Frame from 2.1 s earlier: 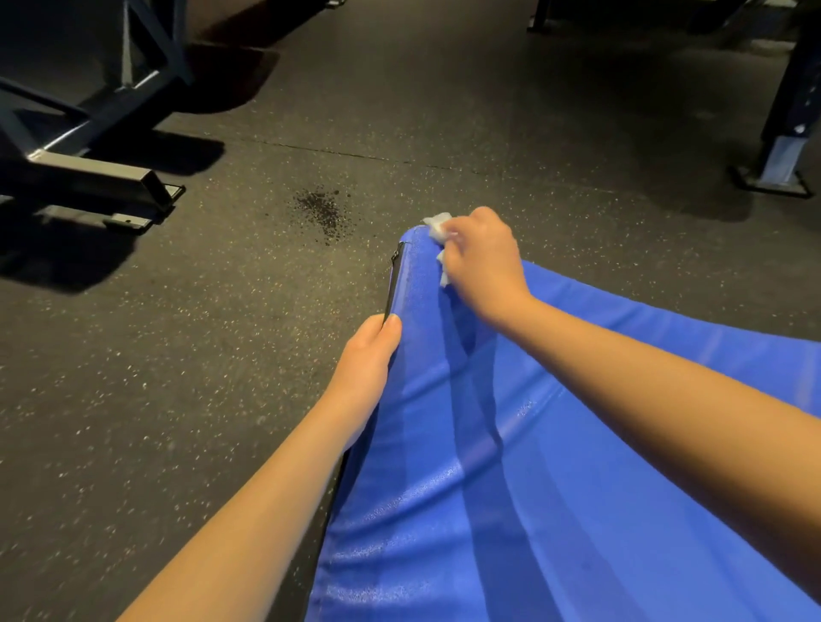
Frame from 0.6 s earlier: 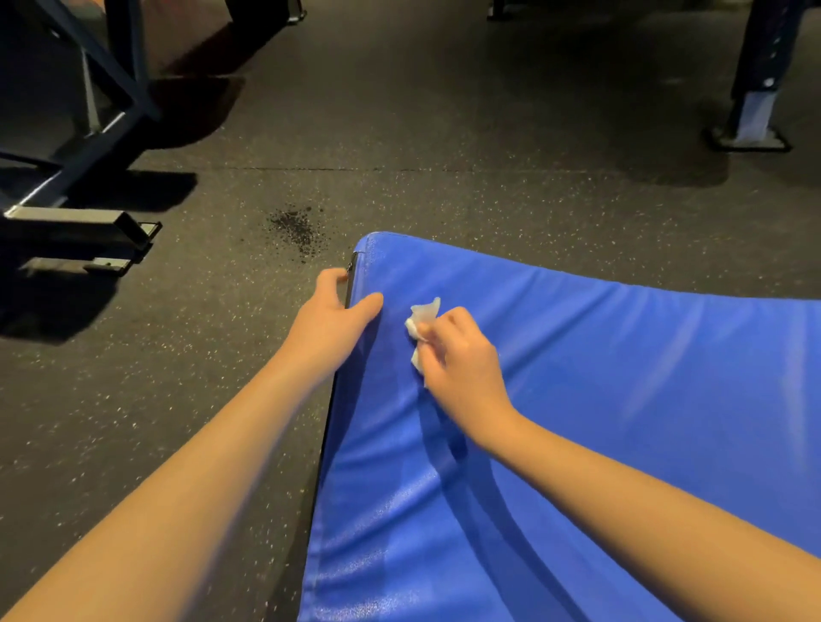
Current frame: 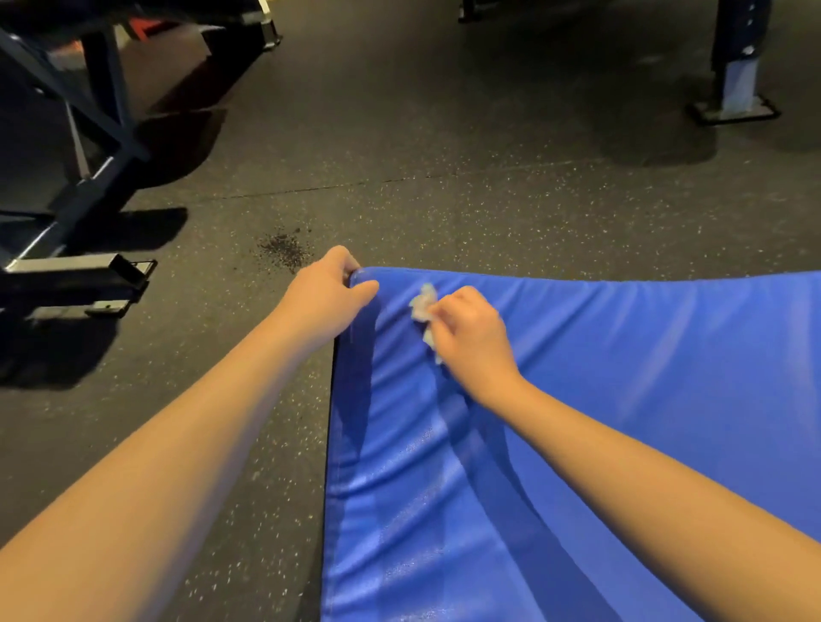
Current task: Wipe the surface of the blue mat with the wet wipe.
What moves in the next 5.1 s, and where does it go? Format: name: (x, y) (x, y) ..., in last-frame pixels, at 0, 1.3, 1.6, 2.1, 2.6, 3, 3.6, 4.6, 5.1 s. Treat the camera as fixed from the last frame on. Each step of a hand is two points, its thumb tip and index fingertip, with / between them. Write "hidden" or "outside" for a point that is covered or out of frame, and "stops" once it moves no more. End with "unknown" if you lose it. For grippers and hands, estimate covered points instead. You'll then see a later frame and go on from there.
blue gym mat: (590, 436) (608, 449) (612, 458) (606, 464) (615, 464) (620, 466) (621, 459) (629, 471) (649, 464)
crumpled white wet wipe: (426, 312) (481, 351) (451, 386) (497, 291) (492, 297) (542, 292) (457, 398) (586, 299) (559, 322)
left hand: (371, 279)/(358, 277) (360, 280)/(373, 281) (361, 288)/(374, 286) (358, 290)/(372, 291) (372, 291)/(372, 289) (440, 293)/(424, 297) (433, 296)/(420, 304) (450, 291)/(417, 313) (443, 296)/(415, 318)
right hand: (439, 317)/(434, 326) (487, 359)/(479, 358) (463, 387)/(455, 382) (500, 305)/(505, 308) (487, 299)/(499, 304) (543, 298)/(543, 300) (474, 396)/(474, 404) (598, 307)/(582, 305) (562, 327)/(549, 327)

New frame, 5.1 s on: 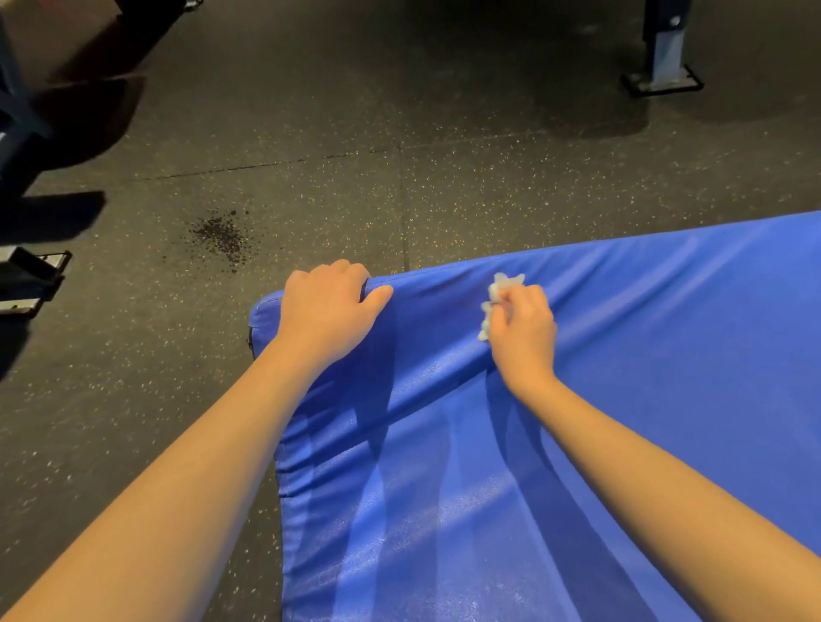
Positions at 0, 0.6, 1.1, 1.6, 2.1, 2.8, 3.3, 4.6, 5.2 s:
blue gym mat: (590, 423) (580, 428) (609, 450) stops
crumpled white wet wipe: (499, 295) (455, 343) (439, 352) (384, 444) (423, 392) (444, 423) (410, 548) (475, 581) outside
left hand: (380, 275)/(351, 299) (355, 329)/(354, 279) (374, 417)/(362, 362) (363, 459)/(345, 431) (356, 493)/(341, 475) (384, 524)/(363, 455) (374, 585)/(352, 543) outside/(365, 608) outside
right hand: (501, 299)/(490, 300) (463, 347)/(460, 343) (446, 364)/(445, 357) (412, 466)/(403, 459) (439, 412)/(438, 403) (458, 451)/(462, 448) (447, 572)/(445, 565) (491, 600)/(483, 598) outside

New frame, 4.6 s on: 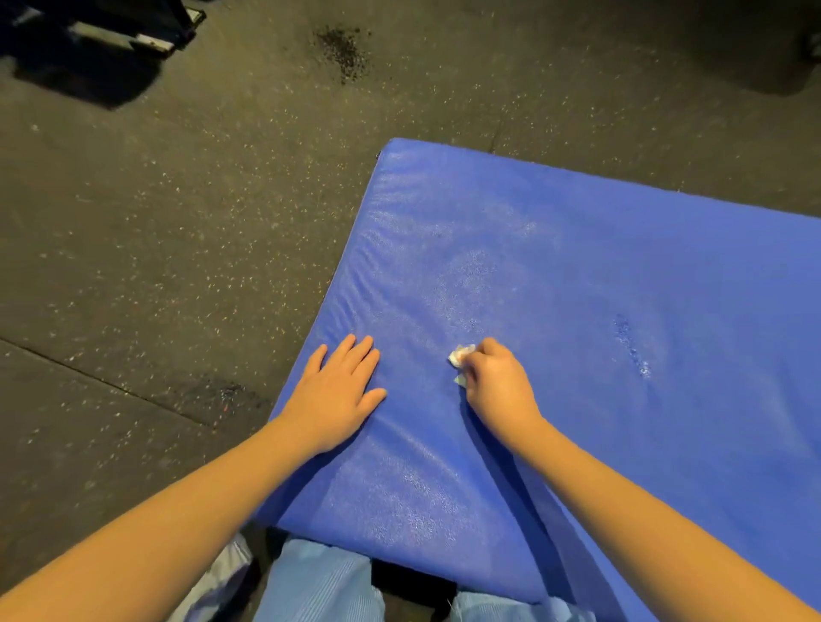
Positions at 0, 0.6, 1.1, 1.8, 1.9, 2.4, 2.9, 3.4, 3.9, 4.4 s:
crumpled white wet wipe: (460, 359) (440, 416) (441, 446) (490, 516) (490, 560) (516, 463) (517, 384) (526, 352) (474, 356) (508, 306)
left hand: (382, 383)/(376, 341) (377, 396)/(371, 352) (372, 404)/(367, 362) (370, 413)/(364, 373) (372, 418)/(364, 377) (373, 420)/(366, 378) (381, 427)/(364, 391) (426, 406)/(416, 361) (428, 373)/(417, 334) (433, 359)/(423, 312)
right hand: (466, 374)/(462, 371) (453, 430)/(454, 434) (444, 458)/(433, 457) (502, 531)/(491, 532) (506, 575)/(496, 575) (528, 468)/(528, 482) (529, 393)/(525, 402) (529, 367)/(524, 367) (485, 374)/(474, 365) (523, 314)/(512, 303)

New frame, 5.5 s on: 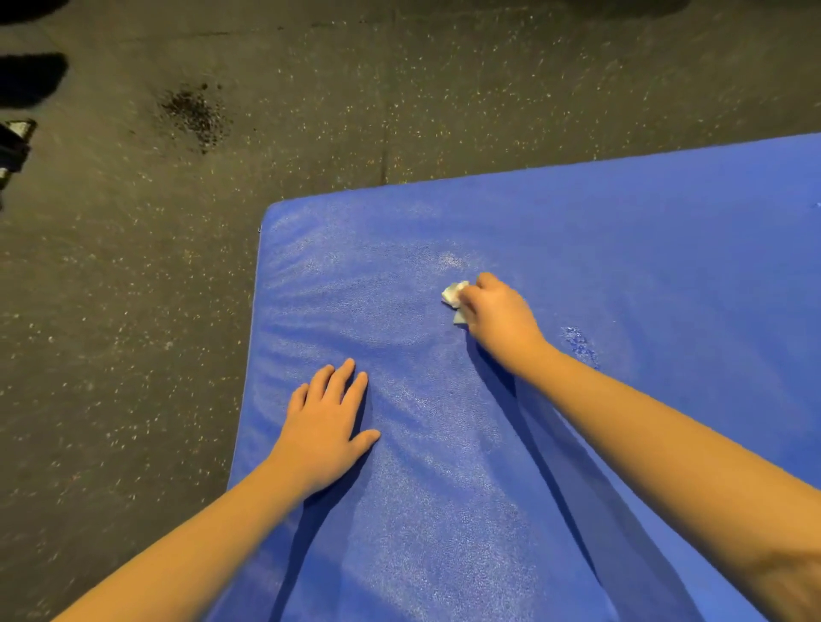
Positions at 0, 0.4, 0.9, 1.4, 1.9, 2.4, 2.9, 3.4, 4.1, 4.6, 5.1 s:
crumpled white wet wipe: (455, 298) (449, 279) (423, 305) (490, 229) (469, 220) (489, 180) (526, 166) (494, 216) (509, 245) (514, 252) (487, 314)
left hand: (386, 422)/(362, 362) (375, 415)/(366, 366) (394, 299)/(381, 272) (399, 295)/(379, 276) (409, 288)/(382, 269) (412, 288)/(394, 267) stops
right hand: (471, 304)/(465, 298) (455, 291)/(452, 289) (441, 321)/(424, 314) (507, 233)/(505, 235) (478, 245)/(475, 240) (507, 182)/(505, 187) (541, 175)/(536, 175) (510, 233)/(514, 240) (522, 252)/(529, 259) (524, 258)/(533, 270) (495, 312)/(509, 324)

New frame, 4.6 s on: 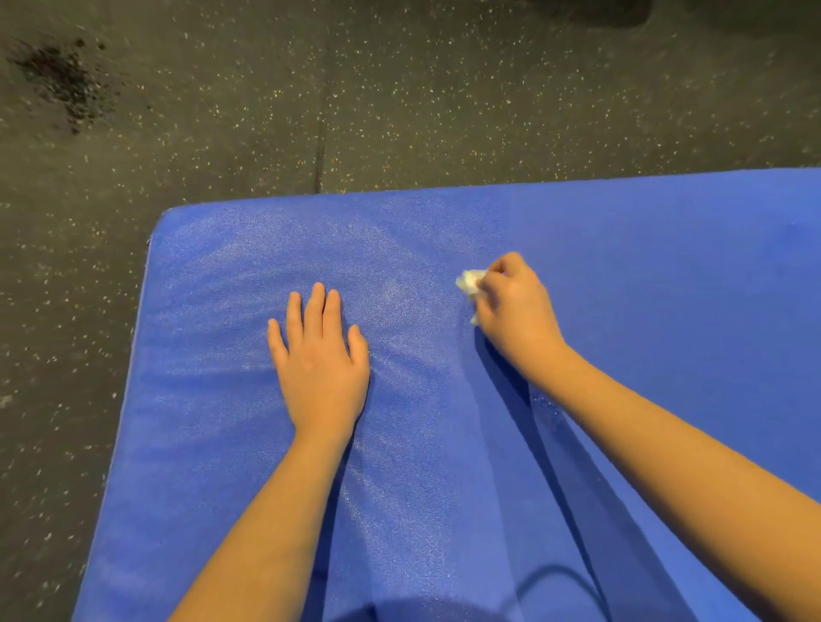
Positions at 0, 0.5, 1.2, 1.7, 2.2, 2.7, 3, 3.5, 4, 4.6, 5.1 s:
blue gym mat: (507, 404) (507, 404) (507, 404) (507, 404) (507, 404) (507, 404) (507, 404) (507, 404) (507, 404) (507, 404) (527, 411)
crumpled white wet wipe: (471, 285) (439, 363) (438, 418) (479, 410) (440, 534) (479, 603) outside outside outside outside outside
left hand: (349, 326)/(328, 296) (349, 327)/(329, 295) (366, 407)/(348, 368) (369, 406)/(348, 364) (388, 517)/(369, 458) (383, 556)/(367, 493) (384, 564)/(369, 500) outside outside outside outside
right hand: (482, 293)/(491, 308) (448, 362)/(464, 374) (451, 429)/(466, 438) (491, 412)/(493, 415) (448, 542)/(467, 557) (495, 601)/(485, 583) outside outside outside outside outside

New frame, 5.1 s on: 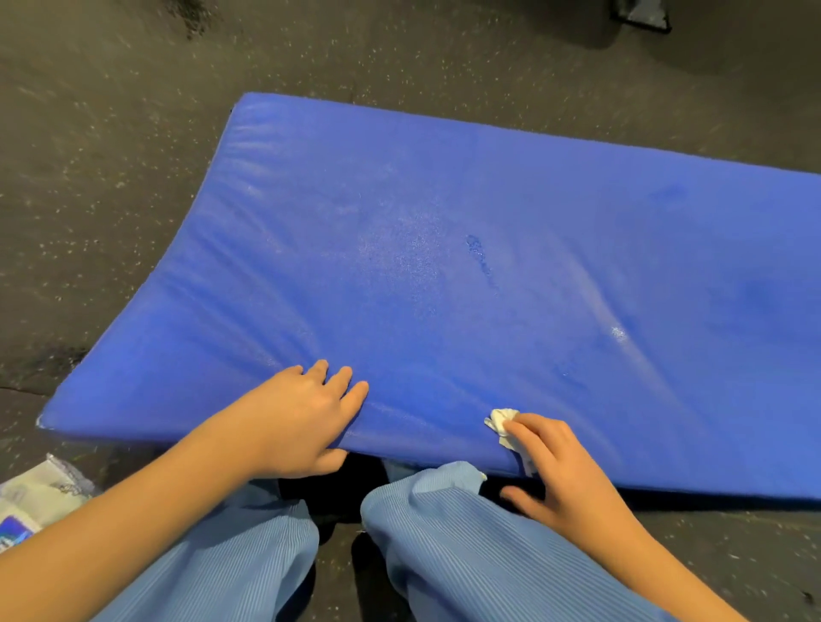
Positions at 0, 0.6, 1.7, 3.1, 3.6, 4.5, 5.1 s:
blue gym mat: (475, 301) (407, 291) (391, 315) stops
crumpled white wet wipe: (504, 427) (371, 403) (299, 396) (327, 295) (374, 233) (346, 237) (371, 200)
left hand: (331, 445)/(322, 404) (147, 427)/(154, 380) (250, 380)/(243, 355) (287, 319)/(284, 293) (297, 321)/(296, 279) (307, 303)/(311, 258) (341, 224)/(330, 208)
right hand: (501, 487)/(500, 419) (392, 450)/(368, 413) (315, 398)/(325, 407) (331, 301)/(343, 308) (388, 237)/(392, 244) (362, 259)/(370, 254) (381, 215)/(388, 219)

